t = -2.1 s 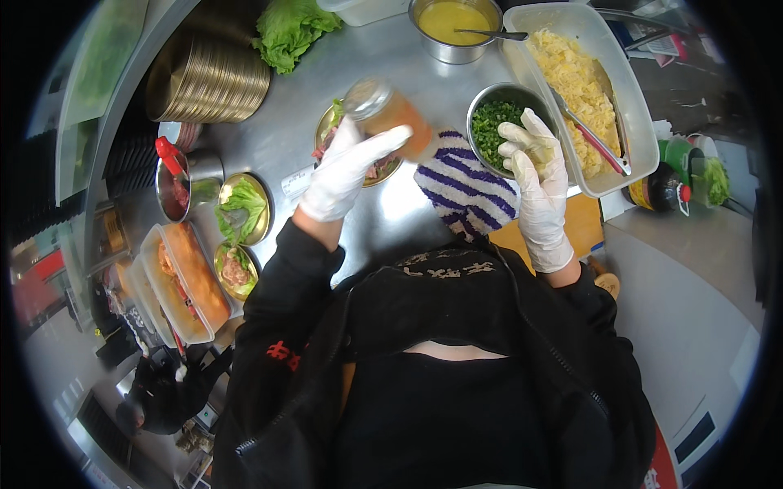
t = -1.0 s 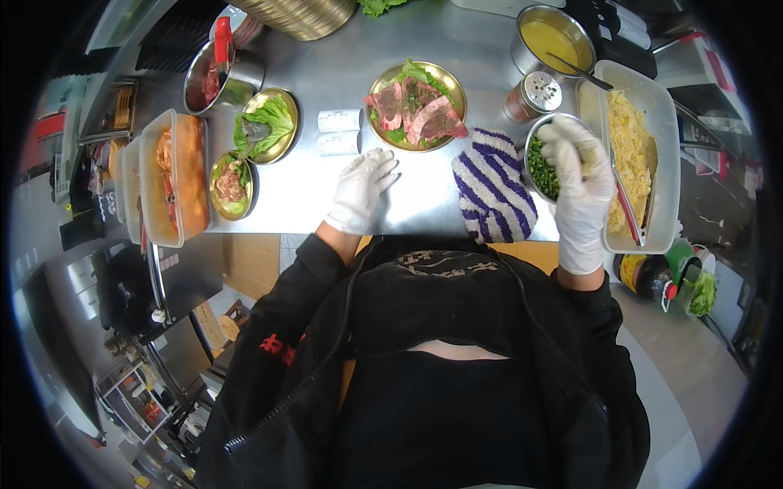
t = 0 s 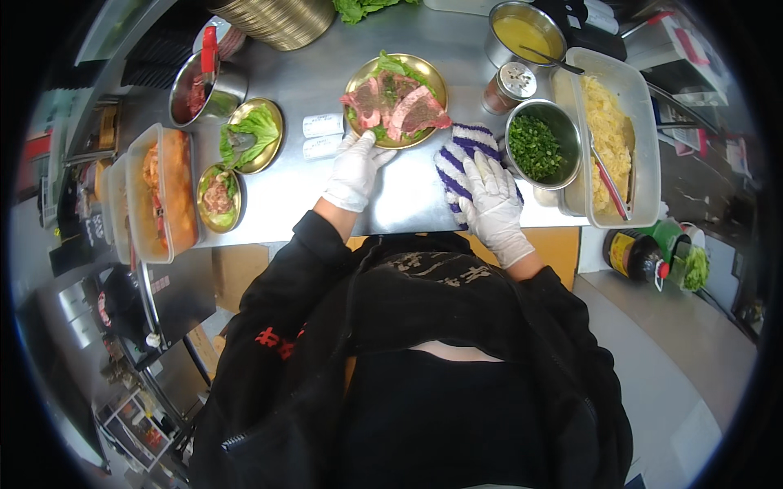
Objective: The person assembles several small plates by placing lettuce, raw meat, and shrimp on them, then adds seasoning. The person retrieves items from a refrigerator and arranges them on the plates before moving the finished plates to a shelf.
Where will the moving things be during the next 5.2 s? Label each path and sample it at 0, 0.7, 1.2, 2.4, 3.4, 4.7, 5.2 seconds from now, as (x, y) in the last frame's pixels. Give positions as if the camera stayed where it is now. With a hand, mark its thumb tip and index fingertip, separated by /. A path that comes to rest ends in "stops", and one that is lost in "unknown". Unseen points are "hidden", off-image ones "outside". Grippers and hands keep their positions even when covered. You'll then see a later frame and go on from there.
gold plate of raw chops on lettuce: (395, 101) (378, 136) (365, 140) (356, 147) (341, 158) outside hidden
pinch of chopped scallions: hidden hidden (551, 136) (445, 132) (342, 155) hidden hidden
left hand: (371, 131)/(375, 117) (359, 159)/(373, 144) (351, 161)/(366, 148) (350, 162)/(366, 154) (342, 169)/(357, 164) (284, 166)/(281, 144) (273, 222)/(273, 214)
right hand: (463, 200)/(467, 158) (528, 134)/(528, 129) (549, 139)/(547, 134) (448, 142)/(444, 126) (340, 133)/(333, 117) outside unknown

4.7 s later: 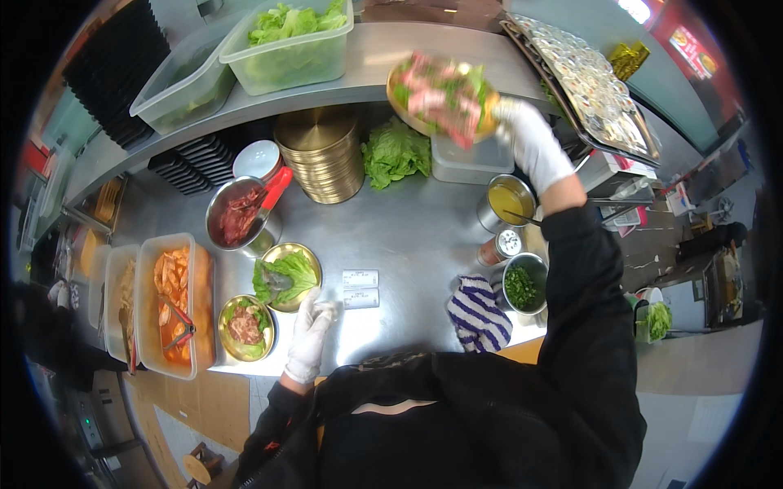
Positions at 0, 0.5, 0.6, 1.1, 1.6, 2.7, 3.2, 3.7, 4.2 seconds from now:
left hand: (328, 311)/(320, 290) (308, 358)/(302, 350) (314, 353)/(309, 345) (325, 343)/(330, 336) (335, 344)/(338, 337) (349, 338)/(344, 319) (345, 338)/(342, 322) (336, 335)/(335, 321) (315, 342)/(321, 329)

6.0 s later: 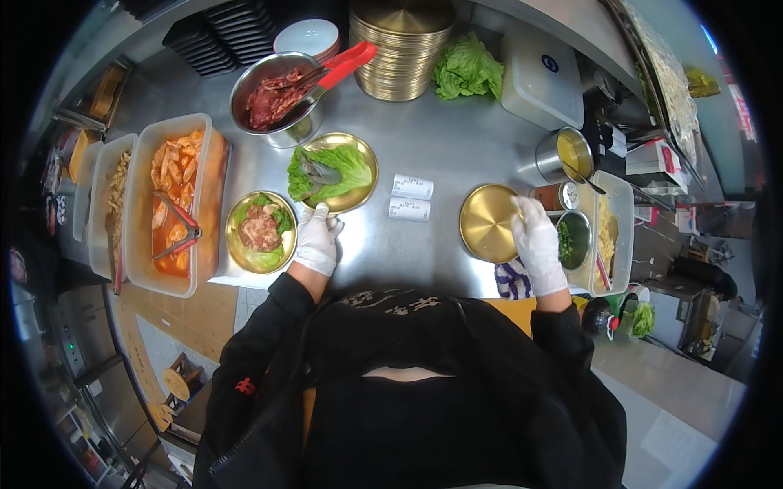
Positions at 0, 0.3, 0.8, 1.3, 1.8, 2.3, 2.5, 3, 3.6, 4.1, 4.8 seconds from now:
round gold plate: (494, 222) (496, 222) (496, 222) (496, 222) (496, 222) (489, 223) (455, 210) (436, 188) (464, 188) stops
gold plate of shrimp on lettuce: (336, 172) (338, 189) (339, 169) (345, 166) (345, 166) (345, 166) (345, 166) (345, 166) (345, 166) (350, 174) (349, 170)
pair of white paper order slips: (411, 198) (409, 197) (354, 252) stops
large lettuce leaf: hidden hidden (473, 69) (474, 57) (494, 224) (482, 218) (450, 204) (436, 187) (457, 188) (463, 190) (463, 190)
lettuce leaf: hidden hidden hidden hidden (462, 75) (462, 75) (462, 75) (462, 75) (462, 75) (461, 68) (498, 127)
left hand: (323, 203)/(321, 203) (305, 212)/(301, 203) (305, 194)/(293, 183) (383, 263)/(384, 239) (403, 248)/(401, 222) (455, 225)/(442, 201) (421, 217)/(414, 203) (412, 212)/(399, 191) (380, 202)/(368, 177) (359, 224)/(361, 201) (367, 217)/(363, 197)
right hand: (516, 224)/(515, 208) (427, 182)/(420, 165) (441, 144)/(434, 133) (493, 41)/(498, 34) (521, 208)/(518, 191) (503, 216)/(517, 190) (475, 193)/(477, 164) (456, 163)/(454, 137) (450, 197)/(451, 167) (458, 79)/(472, 55) (509, 130)/(511, 110)

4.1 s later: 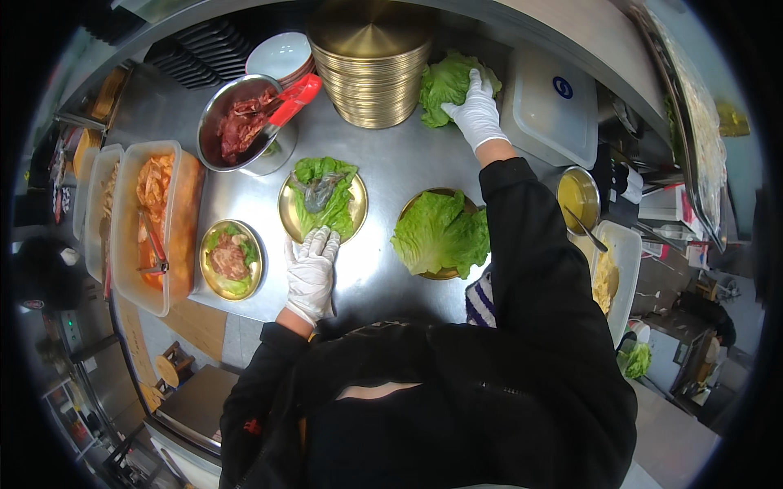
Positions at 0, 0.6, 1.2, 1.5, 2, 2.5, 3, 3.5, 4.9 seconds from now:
gold plate of shrimp on lettuce: (323, 205) (321, 203) (322, 205) (322, 205) (323, 204) (338, 204) (348, 209) (354, 211) (347, 212)
lettuce leaf: (456, 88) (488, 166) (472, 173) (472, 173) (472, 173) (472, 173) (472, 173) (472, 173) hidden
lettuce leaf: hidden (465, 88) (456, 87) (491, 169) (484, 175) stops
handful of raw shrimp: hidden hidden hidden (459, 85) (459, 85) (458, 85) (463, 87) (486, 78) (375, 196)
left hand: (329, 259)/(334, 234) (338, 252)/(335, 231) (331, 265)/(333, 247) (307, 244)/(293, 219) (296, 237)/(280, 215) (304, 235)/(290, 209) (315, 235)/(300, 207) (316, 229)/(305, 202) (347, 222)/(343, 207)
right hand: (455, 100)/(473, 73) (505, 165)/(511, 141) (480, 88)/(483, 71) (523, 154)/(518, 139) (471, 97)/(475, 70) (464, 76)/(461, 65) (464, 81)/(466, 60) (471, 47)/(481, 36) (386, 198)/(377, 183)

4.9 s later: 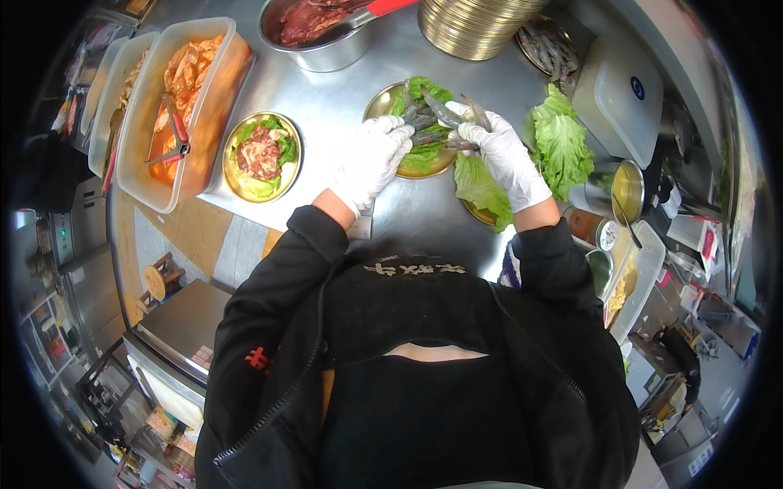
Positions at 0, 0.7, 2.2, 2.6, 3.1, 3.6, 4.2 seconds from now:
round gold plate: (489, 196) (489, 196) (467, 190) (462, 178) stops
gold plate of shrimp on lettuce: (414, 130) (413, 129) (397, 115) stops
large lettuce leaf: (483, 188) (483, 188) (481, 190) (475, 176) (466, 173) (476, 178) (470, 176)
handful of raw shrimp: (450, 120) (428, 134) (392, 120) stops
raw grey shrimp: hidden hidden (561, 67) (566, 70) (488, 154) (491, 160) (491, 160)
raw grey shrimp: hidden hidden hidden hidden hidden (544, 45) (485, 135)
left hand: (411, 139)/(410, 124) (391, 133)/(383, 125) (438, 228)/(454, 213) (439, 222)/(453, 205) stops
right hand: (459, 127)/(450, 109) (437, 143)/(442, 126) (557, 85)/(569, 66) (559, 79)/(571, 60) (492, 172)/(488, 157) (543, 51)/(550, 46) (498, 159)/(494, 142)

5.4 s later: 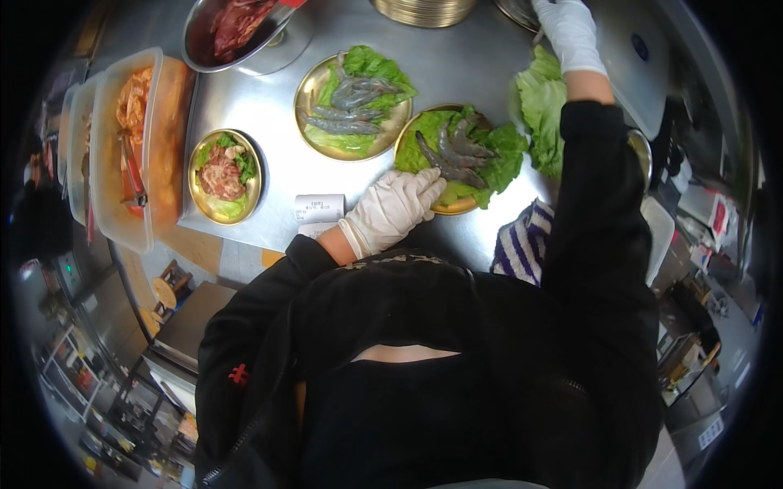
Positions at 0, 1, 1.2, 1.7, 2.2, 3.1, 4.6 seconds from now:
large lettuce leaf: (459, 156) (463, 145) (463, 144) (459, 139) (444, 162) (456, 160) (456, 160)
handful of raw shrimp: (347, 114) (347, 114) (347, 114) (347, 114) (369, 101) (353, 117) (353, 117)
raw grey shrimp: (533, 15) (443, 177) (450, 178) (448, 157) (451, 163) stops
raw grey shrimp: hidden hidden hidden hidden hidden (524, 2) (356, 97)
left hand: (427, 214)/(442, 180) (414, 201)/(429, 174) (414, 198)/(432, 174) (421, 195)/(436, 165) (365, 130)/(359, 96) (324, 146)/(320, 120) (316, 139)/(315, 114)
right hand: outside (450, 174)/(449, 163) (458, 181)/(457, 171) (444, 165)/(469, 125) (462, 147)/(486, 104) (531, 7)/outside (526, 4)/outside

